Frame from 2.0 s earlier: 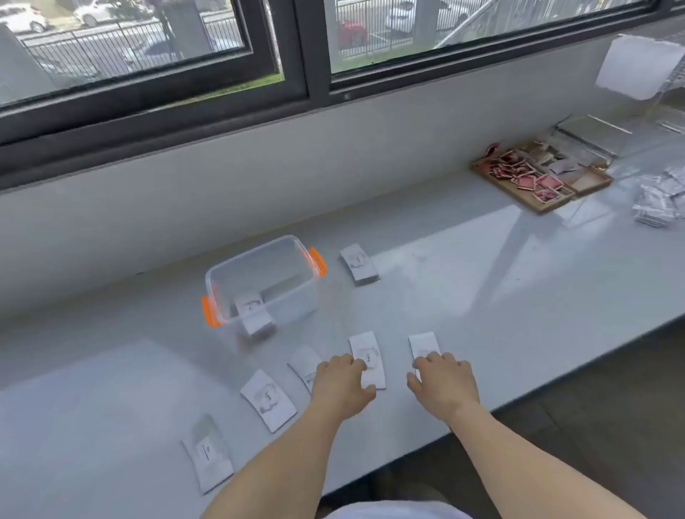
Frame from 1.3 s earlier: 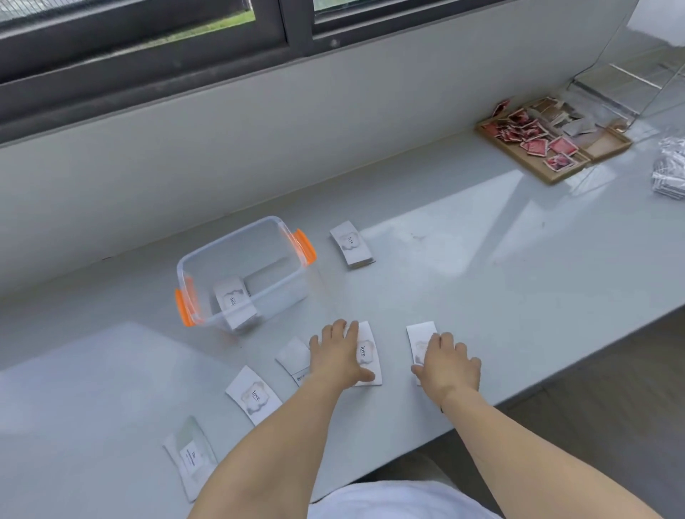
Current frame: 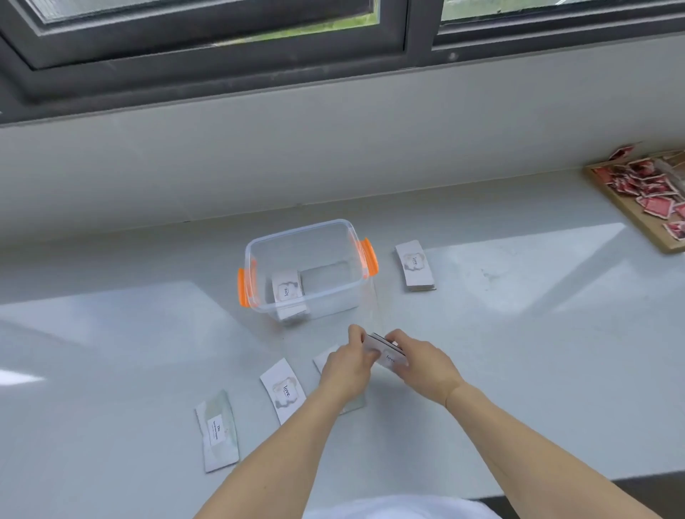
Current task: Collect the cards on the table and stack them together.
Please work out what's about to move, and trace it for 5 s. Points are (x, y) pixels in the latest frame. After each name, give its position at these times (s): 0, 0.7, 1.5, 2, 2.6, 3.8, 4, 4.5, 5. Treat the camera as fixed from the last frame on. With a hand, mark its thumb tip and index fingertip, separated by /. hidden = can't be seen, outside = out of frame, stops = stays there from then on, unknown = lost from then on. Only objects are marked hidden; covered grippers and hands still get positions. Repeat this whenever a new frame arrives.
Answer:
pale gray-green card: (334, 375) (334, 375) (344, 378) (338, 337) hidden hidden hidden hidden hidden
white printed card: (284, 391) (284, 391) (284, 391) (284, 391) (284, 391) (287, 395) (288, 386) (310, 345) hidden
left hand: (374, 349)/(363, 343) (354, 381)/(344, 346) (319, 372)/(336, 350) (303, 351)/(316, 338) (357, 354)/(383, 343) (278, 398)/(290, 369) (275, 389)/(274, 368) (277, 358)/(294, 342) (346, 359)/(367, 342)
right hand: (397, 361)/(386, 346) (409, 366)/(387, 349) (389, 371)/(384, 348) (388, 376)/(381, 347) (387, 376)/(389, 327) (388, 367)/(389, 346) (387, 368)/(389, 347) (387, 368)/(387, 341) (388, 374)/(386, 338)

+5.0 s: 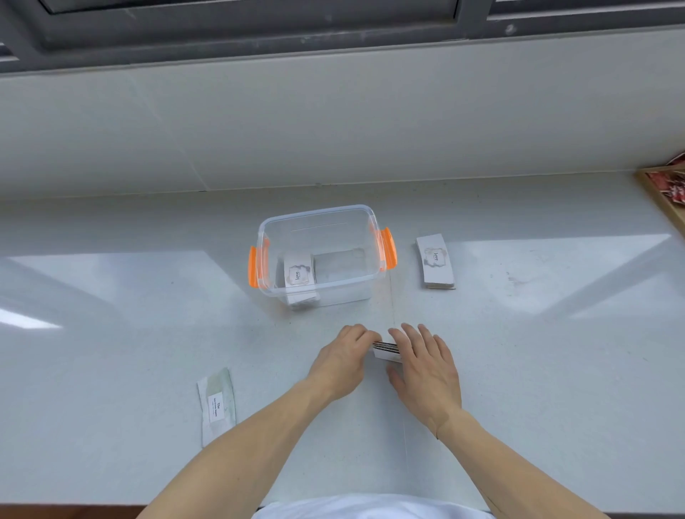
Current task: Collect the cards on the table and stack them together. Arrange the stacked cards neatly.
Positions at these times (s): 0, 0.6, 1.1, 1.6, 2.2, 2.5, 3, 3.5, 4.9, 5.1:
white printed card: (386, 354) (391, 354) (385, 352) (385, 353) (385, 354) (386, 354) (397, 355) (384, 355) (395, 351) (417, 341)
pale green labeled card: (217, 407) (217, 407) (217, 407) (208, 434) (334, 339) (391, 337) hidden hidden hidden hidden
left hand: (353, 353)/(377, 337) (377, 371)/(388, 338) (227, 402)/(260, 374) (217, 412)/(226, 383) (314, 334)/(333, 324) (360, 339)/(383, 326) (382, 348)/(396, 335) (361, 360)/(376, 327) (378, 352)/(386, 339) (400, 329)/(398, 308)
right hand: (395, 372)/(397, 336) (396, 375)/(401, 344) (394, 372)/(398, 340) (394, 372)/(398, 341) (394, 374)/(397, 336) (396, 377)/(404, 326) (396, 373)/(407, 324) (400, 368)/(402, 358) (403, 353)/(401, 343) (418, 332)/(424, 326)

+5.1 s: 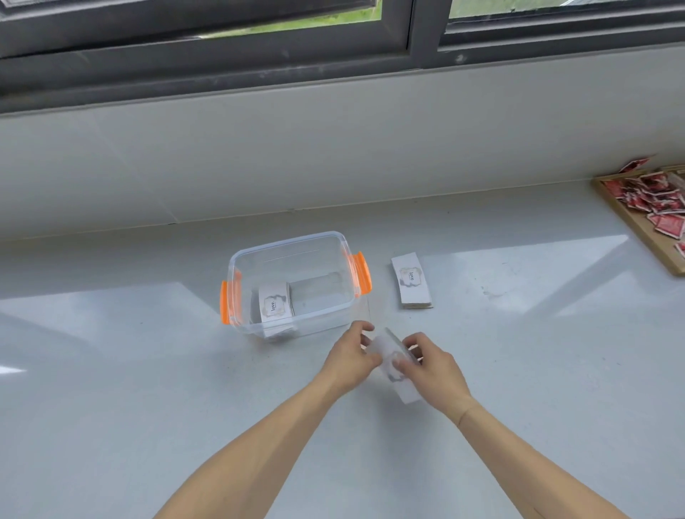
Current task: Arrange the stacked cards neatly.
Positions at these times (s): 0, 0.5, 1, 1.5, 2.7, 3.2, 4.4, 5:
white printed card: (397, 366) (416, 298) (411, 271) (411, 278) (356, 391) (324, 420) (308, 409) (303, 408)
left hand: (379, 356)/(376, 333) (406, 304)/(403, 300) (405, 275)/(399, 277) (405, 286)/(401, 292) (341, 416)/(326, 385) (312, 428)/(310, 407) (294, 422)/(295, 395) (275, 442)/(253, 389)
right hand: (397, 357)/(403, 350) (424, 294)/(422, 291) (422, 272)/(421, 267) (412, 280)/(432, 272) (374, 405)/(365, 379) (337, 425)/(328, 405) (320, 430)/(321, 403) (322, 425)/(321, 406)

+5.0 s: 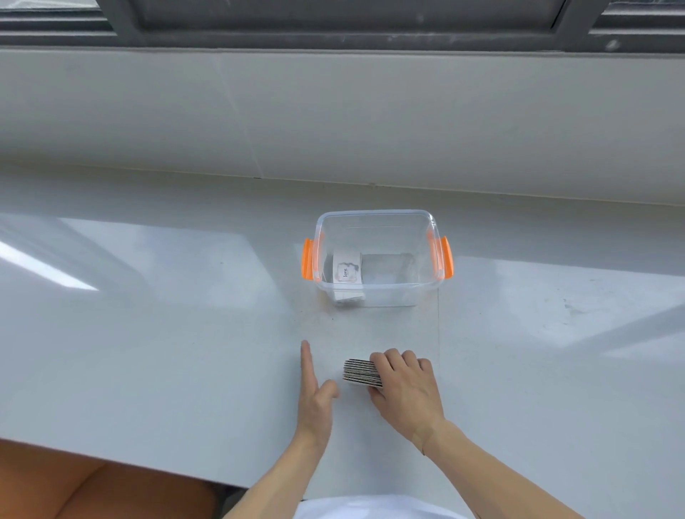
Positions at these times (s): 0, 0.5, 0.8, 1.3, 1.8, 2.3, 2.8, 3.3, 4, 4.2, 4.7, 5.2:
white printed card: (363, 373) (365, 373) (367, 373) (375, 375) (396, 379) (402, 376) (399, 376) (397, 377) (369, 372) (380, 363) (392, 371) (402, 373)
left hand: (339, 396)/(320, 344) (349, 395)/(338, 344) (335, 383)/(312, 340) (374, 395)/(371, 347) (371, 408)/(376, 359) (375, 387)/(379, 343) (372, 389)/(374, 343) (371, 387)/(373, 340) (364, 385)/(362, 362) (375, 374)/(377, 345) (379, 386)/(385, 340) (407, 403)/(402, 343)
right hand: (379, 394)/(381, 376) (381, 396)/(382, 378) (381, 398)/(384, 378) (384, 399)/(385, 379) (403, 397)/(401, 347) (448, 401)/(487, 363) (412, 406)/(428, 358) (398, 405)/(419, 355) (387, 382)/(382, 364) (381, 382)/(387, 358) (384, 384)/(391, 364) (387, 384)/(390, 360)

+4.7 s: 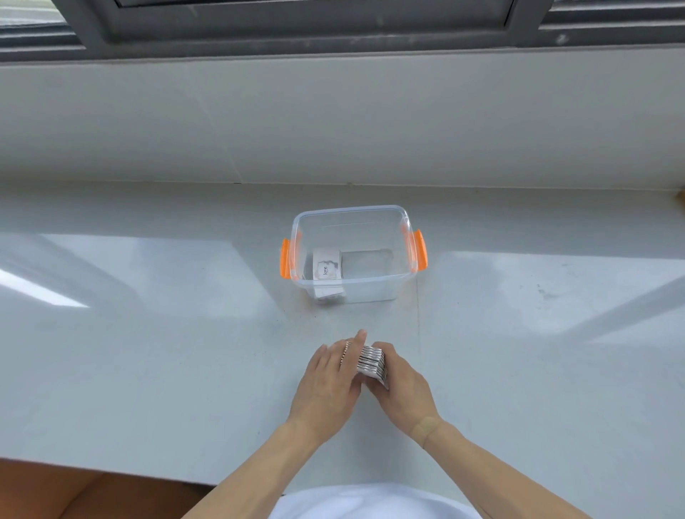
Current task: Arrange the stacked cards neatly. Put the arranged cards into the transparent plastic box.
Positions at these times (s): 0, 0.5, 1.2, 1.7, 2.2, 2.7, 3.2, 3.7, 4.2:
white printed card: (370, 363) (381, 363) (381, 362) (371, 357) (373, 327) (372, 242) (367, 246) (383, 262) (379, 266)
left hand: (359, 378)/(362, 333) (385, 392)/(377, 333) (379, 393)/(374, 336) (373, 378)/(362, 322) (361, 338)/(363, 320) (365, 242)/(363, 241) (360, 249)/(360, 255) (376, 263)/(374, 267) (376, 265)/(369, 269)
right hand: (364, 376)/(370, 355) (367, 376)/(369, 352) (367, 375)/(370, 352) (363, 379)/(373, 361) (368, 340)/(361, 313) (369, 237)/(370, 218) (390, 224)/(398, 199) stops

